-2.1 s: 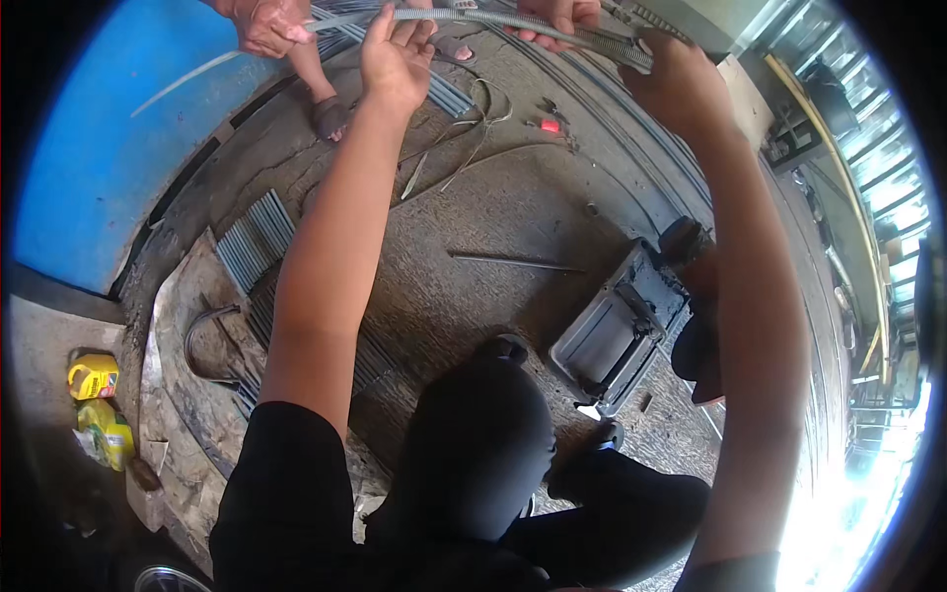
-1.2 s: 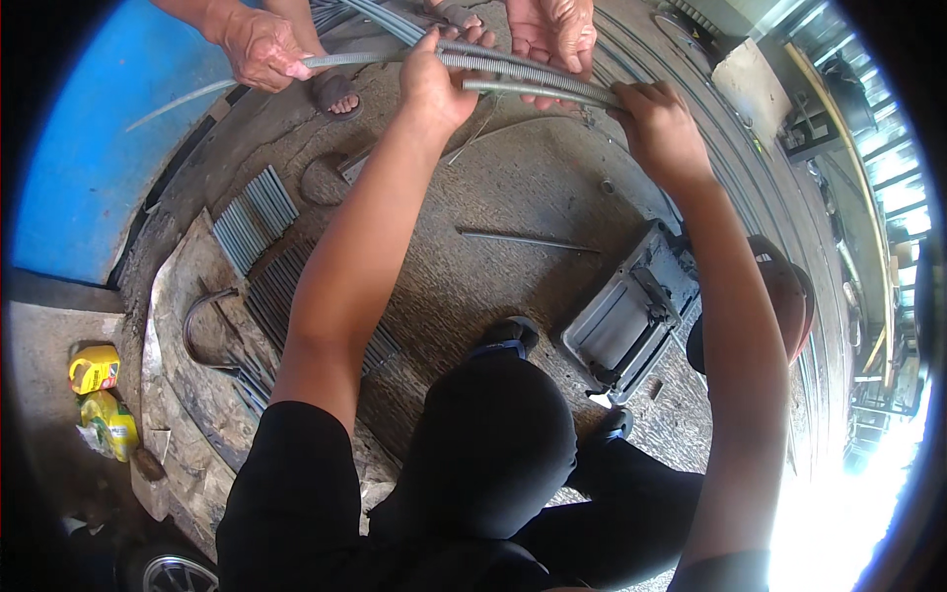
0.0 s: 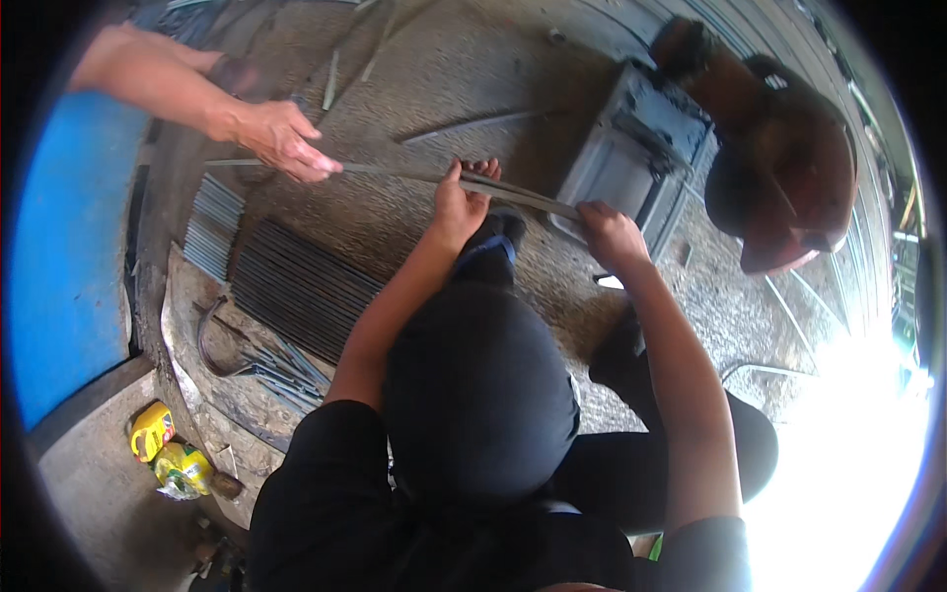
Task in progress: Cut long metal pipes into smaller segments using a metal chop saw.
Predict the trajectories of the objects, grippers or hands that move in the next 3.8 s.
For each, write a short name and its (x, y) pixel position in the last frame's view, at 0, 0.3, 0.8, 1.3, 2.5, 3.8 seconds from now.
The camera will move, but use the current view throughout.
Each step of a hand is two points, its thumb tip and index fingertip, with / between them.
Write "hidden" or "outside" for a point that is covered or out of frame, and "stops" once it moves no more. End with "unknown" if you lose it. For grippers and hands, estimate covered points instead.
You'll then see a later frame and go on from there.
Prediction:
long metal rod: (407, 173) (422, 169) (441, 177) (434, 175) stops
short metal rod piece: (511, 188) (528, 194) (540, 197) (540, 197) (545, 195) (551, 196)
short metal rod piece: (518, 198) (537, 202) (549, 213) stops
left hand: (451, 163)/(466, 168) (482, 162)/(494, 168) (486, 175)/(491, 176) (484, 174)/(491, 175) (485, 172)/(496, 169) (496, 181)/(501, 178)
right hand: (585, 221)/(579, 210) (589, 222)/(590, 216) (614, 218)/(619, 200) (561, 230)/(565, 227) (551, 256)/(583, 223) (580, 211)/(574, 214)

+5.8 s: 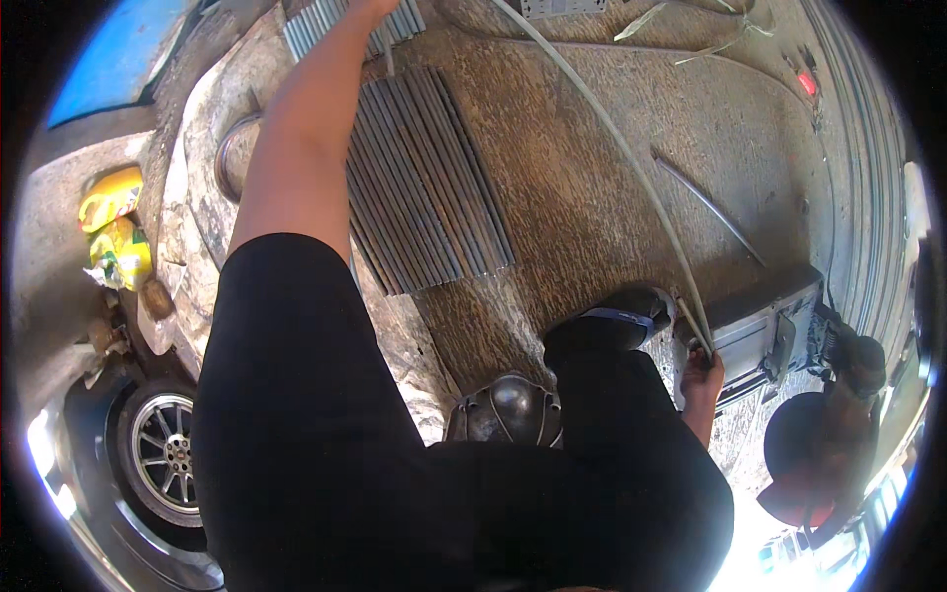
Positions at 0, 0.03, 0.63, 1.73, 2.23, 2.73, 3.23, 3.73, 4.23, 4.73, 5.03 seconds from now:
long metal rod: (604, 118) (605, 121) (618, 142) (613, 153) (662, 222) (682, 219) (698, 200) (695, 190) (697, 194) (701, 208) (713, 222)
short metal rod piece: (388, 52) (386, 52) (418, 15) hidden hidden hidden hidden hidden hidden hidden hidden
short metal rod piece: (694, 329) (694, 329) (694, 330) (694, 327) (755, 401) (763, 463) (759, 441) (748, 439) hidden hidden hidden
left hand: outside outside (413, 23)/(402, 16) (563, 71)/(573, 57) (677, 241)/(670, 217) (698, 245)/(691, 219) (722, 243)/(719, 215) (723, 237)/(720, 210) (724, 241)/(718, 217) (727, 251)/(718, 227) (742, 274)/(747, 252)
right hand: (718, 352)/(709, 347) (718, 353)/(709, 348) (718, 354)/(709, 350) (710, 350)/(702, 345) (732, 365)/(721, 358) (733, 441)/(735, 438) (739, 422)/(745, 412) (733, 440)/(736, 434) (682, 445)/(680, 435) (665, 416)/(672, 405) (659, 412)/(669, 399)

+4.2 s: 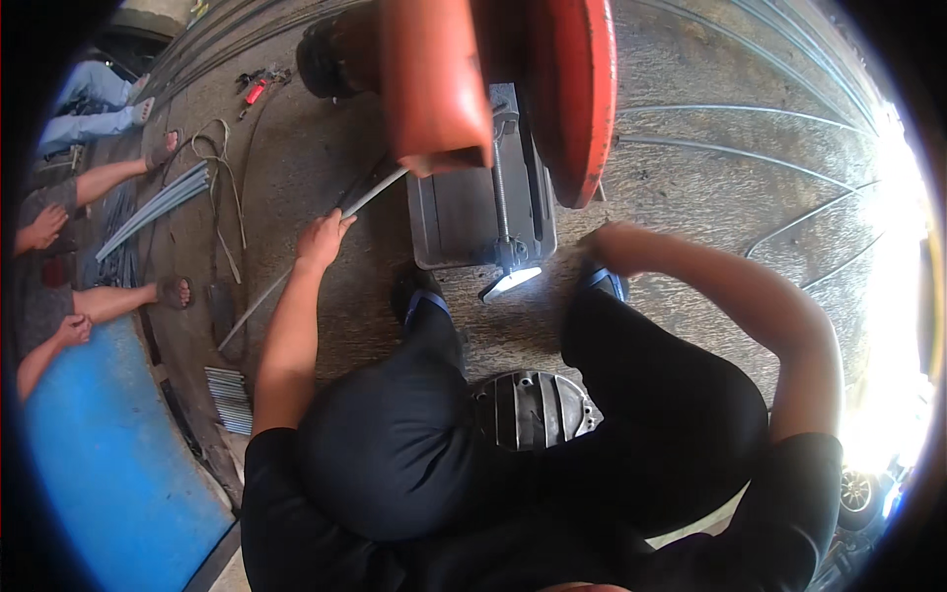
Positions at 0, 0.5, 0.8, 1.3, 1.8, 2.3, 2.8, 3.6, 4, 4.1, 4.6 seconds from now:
short metal rod piece: hidden hidden hidden (583, 274) (555, 293) stops
orange chop saw head: (503, 81) (503, 81) (503, 81) (503, 81) (503, 81) (503, 81) (503, 81) (503, 81) (503, 81) (503, 81) (532, 82)
left hand: (352, 217)/(337, 222) (358, 215)/(344, 221) (361, 211)/(346, 204) (495, 279)/(472, 258) (490, 262)/(489, 271) (496, 268)/(497, 274) (434, 289)/(454, 285) (450, 278)/(464, 285) (433, 274)/(437, 275) (426, 236)/(414, 226) outside
right hand: (603, 255)/(593, 252) (545, 278)/(543, 262) (538, 286)/(537, 263) (530, 269)/(529, 269) (542, 271)/(544, 272) (523, 259)/(518, 261) (513, 288)/(509, 277) (526, 258)/(523, 253) (494, 283)/(511, 276) (502, 271)/(523, 263) (522, 267)/(518, 262)

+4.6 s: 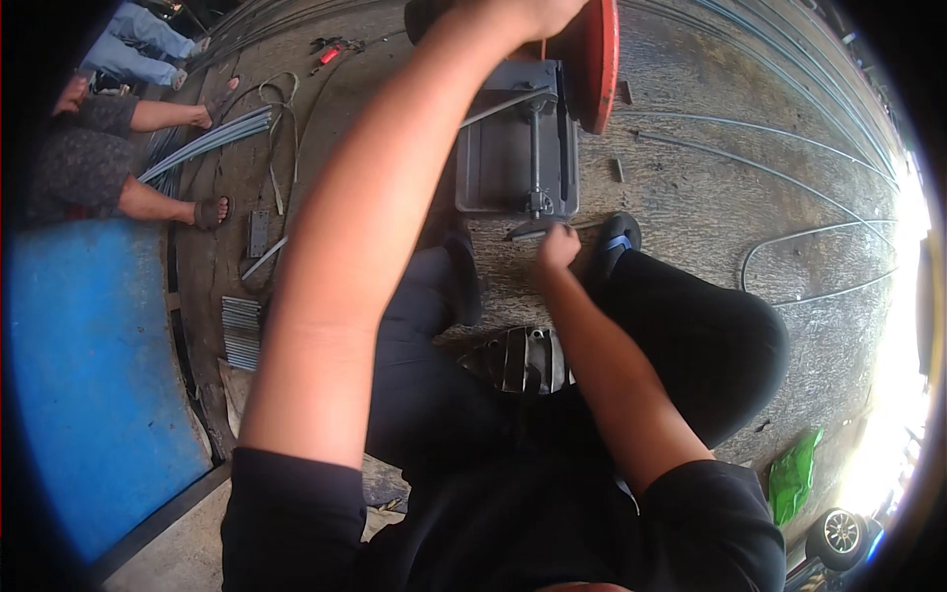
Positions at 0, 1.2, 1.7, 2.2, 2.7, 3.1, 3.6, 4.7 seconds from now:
long metal rod: (473, 118) (473, 118) (473, 118) (473, 118) (473, 118) (473, 118) (473, 118) (414, 140)
orange chop saw head: (570, 47) (585, 36) (586, 37) (586, 32) (587, 35) (587, 35) (567, 15) (566, 1)
left hand: outside outside outside outside outside outside outside (386, 166)/(376, 168)
right hand: (546, 226)/(543, 223) (517, 234)/(538, 223) (531, 224)/(558, 223) (525, 229)/(558, 235) (536, 219)/(538, 224) (510, 244)/(522, 239) (550, 203)/(553, 201) (559, 115)/(555, 111)

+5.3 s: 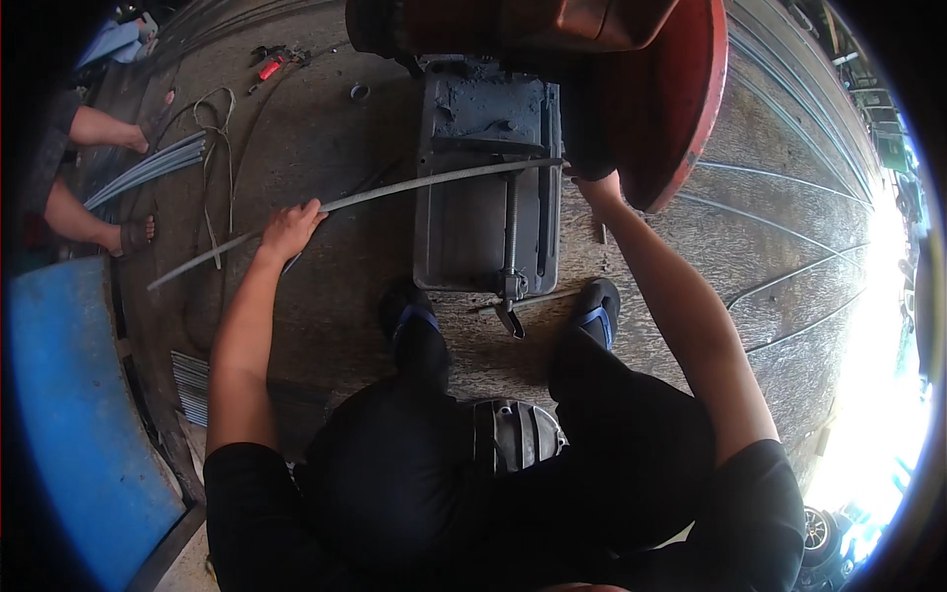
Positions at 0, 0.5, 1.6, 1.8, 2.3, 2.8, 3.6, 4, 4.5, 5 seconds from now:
long metal rod: (360, 197) (376, 198) (421, 235) (416, 239) (414, 244) (414, 242) (415, 221) (397, 170) (407, 155) (434, 159)
left hand: (323, 213)/(311, 209) (344, 205)/(332, 198) (370, 242)/(356, 233) (367, 243)/(354, 235) (368, 246)/(356, 239) (367, 246)/(355, 238) (375, 229)/(362, 220) (380, 178)/(366, 171) (383, 162)/(370, 154) (417, 167)/(400, 156)
right hand: (571, 166)/(572, 156) (579, 172)/(573, 177) (504, 306)/(491, 308) (505, 304)/(491, 305) (518, 305)/(509, 311) (515, 324)/(511, 315) (568, 251)/(554, 246) (529, 174)/(528, 175) (577, 210)/(571, 204) (595, 165)/(588, 167)

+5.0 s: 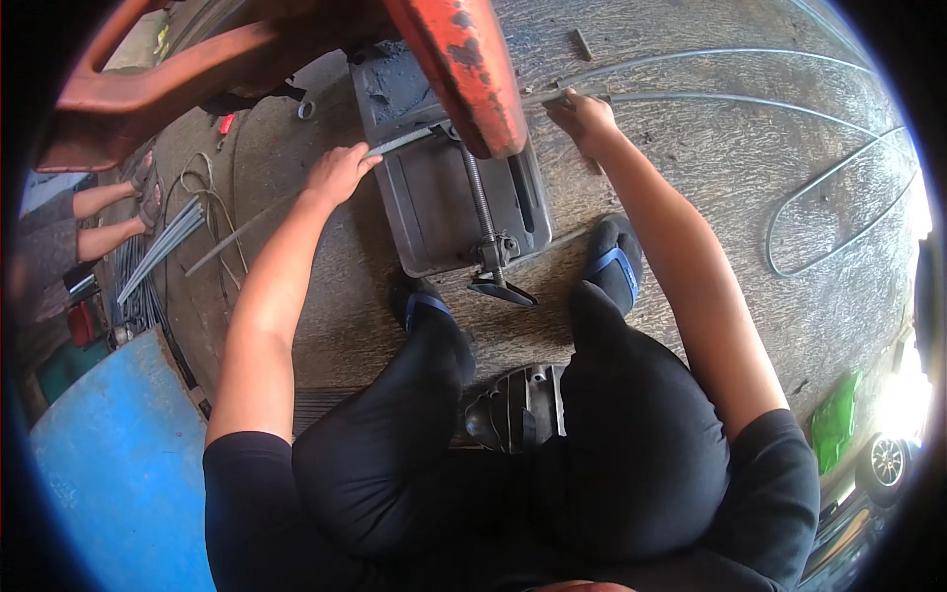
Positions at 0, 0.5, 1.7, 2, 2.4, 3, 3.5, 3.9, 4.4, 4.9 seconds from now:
short metal rod piece: (553, 243) (553, 243) (571, 242) (586, 224) (619, 166) (556, 100) stops
left hand: (378, 159)/(360, 155) (354, 183)/(341, 183) (350, 167)/(342, 159) (347, 168)/(338, 161) stops
right hand: (568, 90)/(562, 94) (589, 82)/(580, 86) (593, 205)/(606, 201) (606, 200)/(626, 187) (649, 151)/(640, 152) (603, 88)/(596, 92) stops

